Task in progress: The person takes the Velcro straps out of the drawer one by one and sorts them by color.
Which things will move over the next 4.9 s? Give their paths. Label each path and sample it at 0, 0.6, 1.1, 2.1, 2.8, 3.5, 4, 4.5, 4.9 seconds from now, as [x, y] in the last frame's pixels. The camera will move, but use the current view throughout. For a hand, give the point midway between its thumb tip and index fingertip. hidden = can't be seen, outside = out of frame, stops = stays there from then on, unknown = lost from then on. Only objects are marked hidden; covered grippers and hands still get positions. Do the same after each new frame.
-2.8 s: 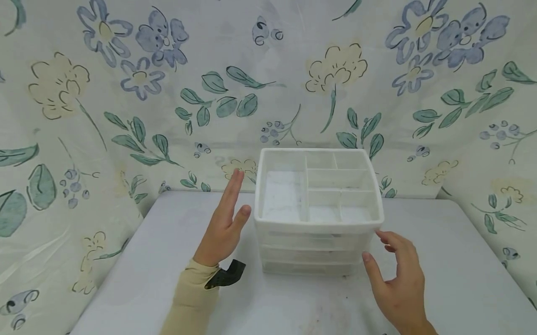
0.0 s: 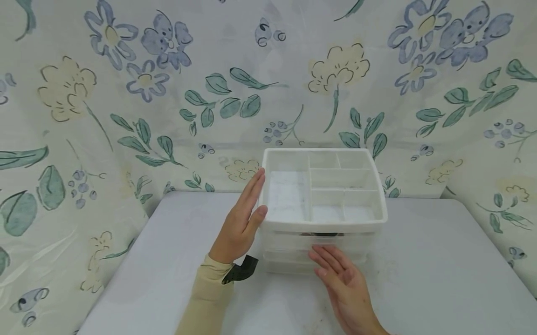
clear plastic drawer: [317, 243] [317, 245] [319, 249] [319, 255] [321, 258] stops
right hand: [307, 253] [308, 258] [309, 265] [310, 281] [310, 288] [310, 292] [309, 295] [301, 304] [311, 306]

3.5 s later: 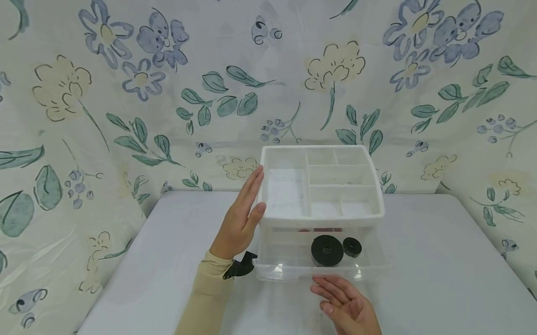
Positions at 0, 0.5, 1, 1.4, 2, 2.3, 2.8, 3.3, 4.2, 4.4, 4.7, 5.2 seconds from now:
right hand: [309, 287] [308, 290] [301, 299] [310, 300] [336, 271] [344, 255] [343, 230] [332, 238] [331, 251] [332, 252] [335, 248] [334, 253]

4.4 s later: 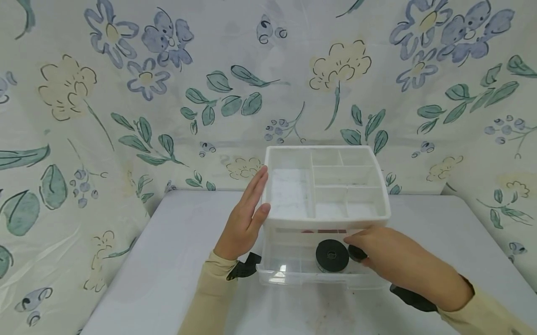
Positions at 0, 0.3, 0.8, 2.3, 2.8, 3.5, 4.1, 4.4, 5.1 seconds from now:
small black Velcro roll: [357, 252] [355, 253] [355, 253] [366, 239] [374, 235] [384, 229] [396, 224] [400, 219] [403, 211]
right hand: [337, 253] [339, 250] [339, 255] [347, 239] [357, 235] [369, 229] [380, 224] [385, 218] [387, 209]

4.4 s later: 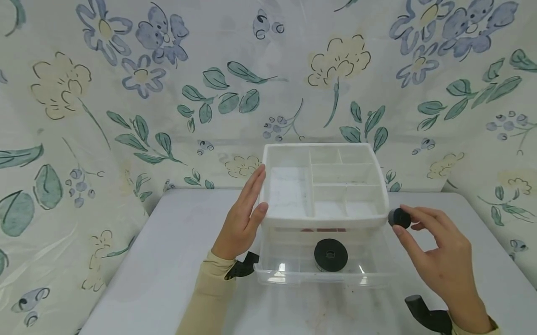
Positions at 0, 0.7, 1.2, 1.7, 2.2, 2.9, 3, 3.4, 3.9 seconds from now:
small black Velcro roll: [399, 218] [402, 210] [399, 208] [394, 211] [393, 214] [391, 218] [391, 219] [390, 222] [388, 226]
right hand: [384, 217] [387, 208] [382, 207] [378, 211] [374, 213] [373, 218] [372, 219] [372, 222] [371, 225]

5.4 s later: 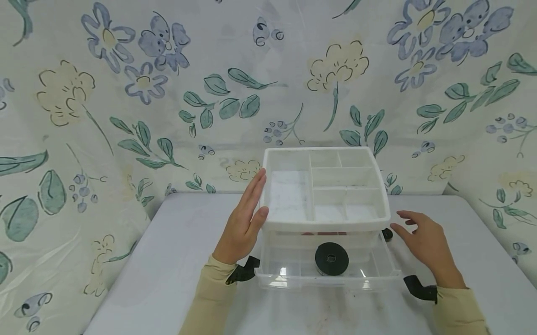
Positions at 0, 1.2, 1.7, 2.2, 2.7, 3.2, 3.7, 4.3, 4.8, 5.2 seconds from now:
right hand: [380, 220] [378, 223] [362, 230] [341, 242] [326, 253] [323, 260] [321, 262] [318, 261] stops

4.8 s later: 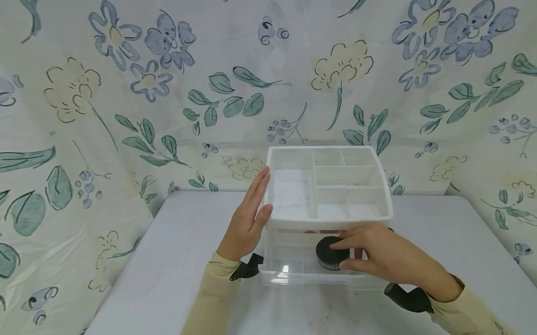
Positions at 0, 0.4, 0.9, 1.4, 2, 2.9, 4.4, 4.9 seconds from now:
large black Velcro roll: [332, 253] [333, 252] [339, 250] [352, 244] [374, 235] [406, 212] [410, 203] [410, 207]
right hand: [320, 256] [321, 256] [329, 254] [343, 248] [366, 243] [397, 220] [398, 208] [398, 211]

